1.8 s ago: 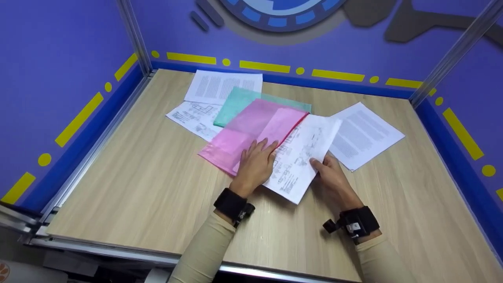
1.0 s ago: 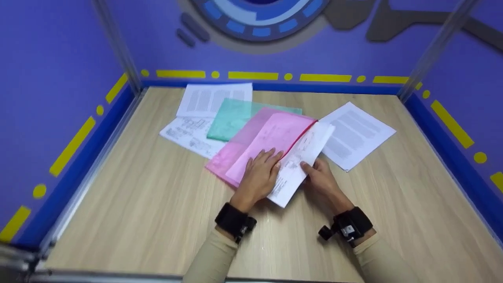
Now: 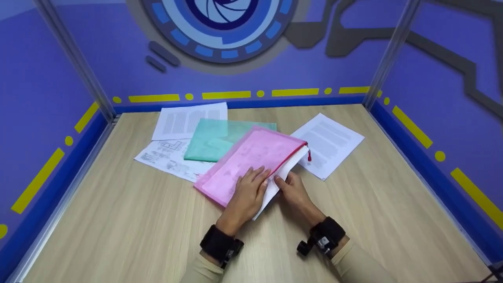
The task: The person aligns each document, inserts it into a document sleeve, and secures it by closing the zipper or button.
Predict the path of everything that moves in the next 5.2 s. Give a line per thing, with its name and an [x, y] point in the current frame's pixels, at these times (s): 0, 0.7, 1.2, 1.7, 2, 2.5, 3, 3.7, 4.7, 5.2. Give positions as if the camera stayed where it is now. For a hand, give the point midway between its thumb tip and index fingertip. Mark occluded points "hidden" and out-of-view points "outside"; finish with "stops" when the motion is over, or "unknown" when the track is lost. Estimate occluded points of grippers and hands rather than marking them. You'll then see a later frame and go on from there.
pink zippered document sleeve: [250, 165] [255, 167] [256, 169] [256, 169] [254, 169] [242, 166] [241, 166] stops
white document with technical drawings: [266, 171] [261, 169] [262, 170] [260, 171] [259, 171] [257, 171] stops
white document with printed text: [325, 145] [325, 145] [325, 145] [325, 145] [325, 145] [325, 145] [325, 145] [324, 145] [319, 155] [321, 156]
left hand: [270, 179] [276, 182] [277, 183] [275, 180] [271, 176] [256, 168] [255, 167] [255, 167] [256, 171] [257, 171]
right hand: [276, 177] [276, 180] [275, 180] [274, 177] [278, 173] [296, 162] [314, 165] [318, 172] [333, 173] [336, 170]

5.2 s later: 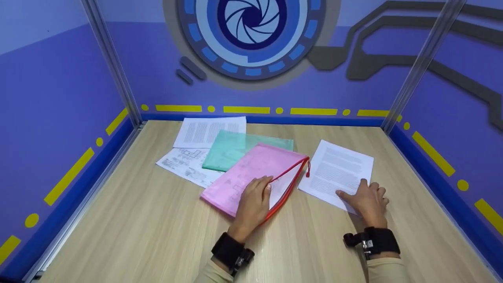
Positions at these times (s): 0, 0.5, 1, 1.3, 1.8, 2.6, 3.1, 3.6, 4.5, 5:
pink zippered document sleeve: [255, 178] [254, 179] [255, 178] [255, 178] [255, 179] [254, 178] [249, 169] [243, 171] [234, 172] [229, 173]
white document with technical drawings: [272, 186] [272, 186] [273, 185] [273, 185] [272, 185] [270, 183] [265, 173] [260, 173] hidden hidden
white document with printed text: [337, 175] [338, 175] [335, 173] [335, 174] [337, 175] [334, 172] [345, 158] [329, 156] [300, 162] [294, 170]
left hand: [274, 184] [274, 184] [274, 184] [274, 184] [274, 184] [271, 181] [259, 172] [254, 171] stops
right hand: [353, 190] [356, 194] [355, 194] [358, 194] [361, 185] [357, 183] [364, 174] [350, 171] [319, 176] [312, 181]

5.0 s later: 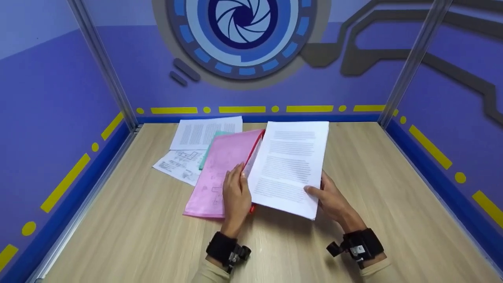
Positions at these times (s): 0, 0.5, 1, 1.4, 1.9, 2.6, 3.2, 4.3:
pink zippered document sleeve: [225, 174] [221, 174] [221, 175] [223, 175] [230, 177] [236, 178] [238, 178] [253, 182]
white document with printed text: [289, 168] [283, 173] [279, 174] [278, 174] [276, 177] [275, 179] [273, 180] [277, 187]
left hand: [246, 171] [243, 170] [244, 171] [251, 174] [258, 177] [263, 178] [266, 180] [278, 185]
right hand: [308, 179] [302, 184] [299, 187] [298, 188] [294, 188] [290, 189] stops

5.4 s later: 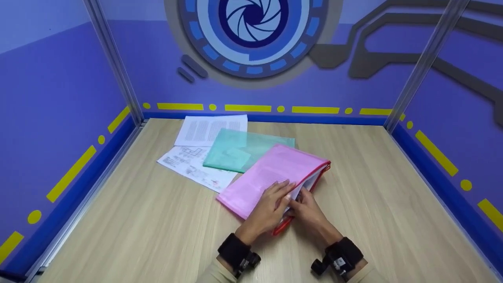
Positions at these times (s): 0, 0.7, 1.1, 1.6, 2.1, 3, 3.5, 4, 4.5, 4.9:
pink zippered document sleeve: [273, 183] [278, 185] [278, 186] [269, 182] [265, 178] [274, 185] [311, 155] [296, 166] [293, 171] [292, 168]
left hand: [295, 193] [298, 197] [296, 194] [286, 185] [277, 178] [299, 206] [291, 191] [275, 176] [280, 192] [280, 191]
right hand: [288, 194] [291, 197] [291, 194] [297, 186] [313, 178] [306, 185] [334, 170] [319, 172] [303, 184] [280, 205]

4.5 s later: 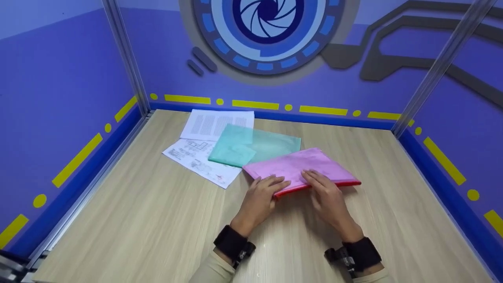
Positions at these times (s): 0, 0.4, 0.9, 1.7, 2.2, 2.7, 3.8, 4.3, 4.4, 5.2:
right hand: [309, 184] [285, 204] [285, 204] [285, 203] [289, 199] [297, 193] [299, 191] [300, 190] [301, 190] [306, 190]

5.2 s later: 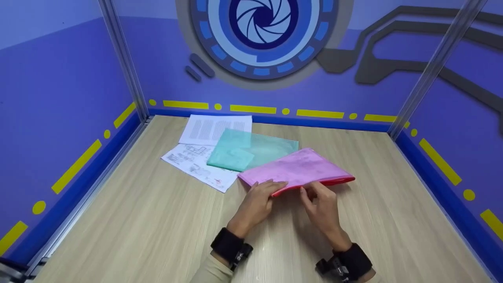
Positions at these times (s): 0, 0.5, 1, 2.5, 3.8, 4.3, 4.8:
right hand: [304, 193] [305, 192] [306, 191] [312, 188] [317, 186] [319, 185] [322, 184]

